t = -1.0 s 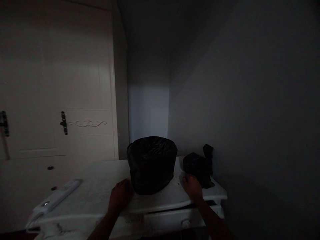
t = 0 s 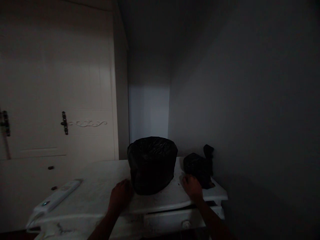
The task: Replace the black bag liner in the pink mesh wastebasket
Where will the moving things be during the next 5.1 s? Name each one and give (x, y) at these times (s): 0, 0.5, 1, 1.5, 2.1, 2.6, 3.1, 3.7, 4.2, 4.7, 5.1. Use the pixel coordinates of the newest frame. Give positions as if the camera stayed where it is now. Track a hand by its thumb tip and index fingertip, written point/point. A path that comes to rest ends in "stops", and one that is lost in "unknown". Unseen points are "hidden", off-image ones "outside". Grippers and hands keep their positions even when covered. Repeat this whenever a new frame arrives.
black plastic bag: (153, 166) (153, 166) (153, 166) (153, 166) (153, 166) (153, 166) (152, 160) (156, 158) (151, 143) (140, 136) (140, 134)
left hand: (130, 186)/(130, 184) (130, 185)/(130, 185) (130, 186)/(131, 185) (130, 186)/(131, 183) (130, 186)/(130, 186) (131, 185)/(133, 180) (126, 158)/(131, 160) (139, 151)/(136, 146) (130, 138)/(131, 141) (119, 131)/(118, 129) (120, 122)/(121, 120)
right hand: (185, 177)/(185, 179) (185, 178)/(185, 180) (185, 178)/(184, 179) (185, 177)/(185, 179) (185, 178)/(185, 179) (184, 177)/(181, 176) (178, 148)/(175, 151) (172, 133)/(171, 135) (162, 117)/(160, 118) (154, 123)/(150, 116) (154, 124)/(150, 114)

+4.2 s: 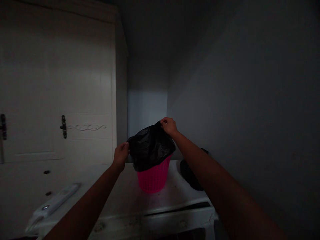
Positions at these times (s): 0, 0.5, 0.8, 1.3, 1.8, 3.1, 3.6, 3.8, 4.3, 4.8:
black plastic bag: (150, 147) (140, 140) (140, 138) (137, 138) (131, 146) (99, 181) (99, 177) stops
black plastic bag: (190, 175) (190, 175) (190, 175) (190, 175) (190, 175) (194, 170) (192, 172) (193, 170) (188, 143) (152, 134)
left hand: (131, 142)/(131, 145) (120, 135)/(119, 134) (121, 127)/(122, 125) (123, 124)/(126, 125) (129, 146)/(134, 144) (114, 192)/(110, 180) (145, 167)/(144, 155) (147, 163)/(148, 157) (148, 160)/(150, 159) (146, 161)/(148, 160)
right hand: (160, 122)/(159, 123) (153, 128)/(149, 121) (153, 128)/(149, 119) (147, 134)/(149, 126) (132, 132)/(131, 123) (197, 163)/(201, 159) (197, 174)/(198, 174) (197, 164)/(199, 166) (189, 117)/(190, 118) (157, 111)/(158, 113)

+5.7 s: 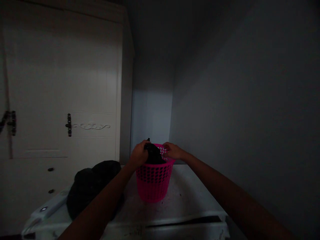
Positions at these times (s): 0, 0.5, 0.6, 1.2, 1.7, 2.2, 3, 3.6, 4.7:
left hand: (146, 150)/(151, 143) (150, 151)/(152, 150) (150, 149)/(153, 149) (154, 148)/(151, 146) (152, 153)/(151, 148) (152, 150)/(150, 141) (147, 146)/(149, 145) (149, 148)/(150, 145) (144, 145)/(145, 143)
right hand: (163, 155)/(160, 149) (161, 153)/(156, 149) (161, 158)/(155, 153) (164, 153)/(159, 151) (166, 147)/(161, 147) (166, 141)/(162, 141) (162, 154)/(160, 155) (163, 154)/(163, 154) (163, 150)/(166, 154)

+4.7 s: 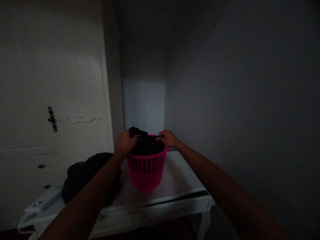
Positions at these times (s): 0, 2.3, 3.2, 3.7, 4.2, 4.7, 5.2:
black plastic bag: (146, 145) (145, 156) (147, 157) (148, 157) (149, 160) (151, 162) (155, 166)
left hand: (136, 136)/(138, 133) (118, 146)/(119, 146) unknown
right hand: (156, 139)/(159, 142) (172, 146)/(171, 144) (161, 148)/(161, 151) unknown

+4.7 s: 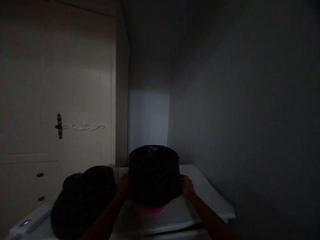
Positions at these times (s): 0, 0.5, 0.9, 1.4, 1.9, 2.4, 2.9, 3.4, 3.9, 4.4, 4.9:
black plastic bag: (154, 177) (158, 182) (158, 179) stops
left hand: (128, 179)/(132, 176) (136, 201)/(141, 189) (136, 202)/(138, 189) (138, 198)/(140, 191) stops
right hand: (180, 178)/(177, 178) (189, 187)/(186, 186) (188, 187)/(188, 186) (187, 187)/(189, 193) stops

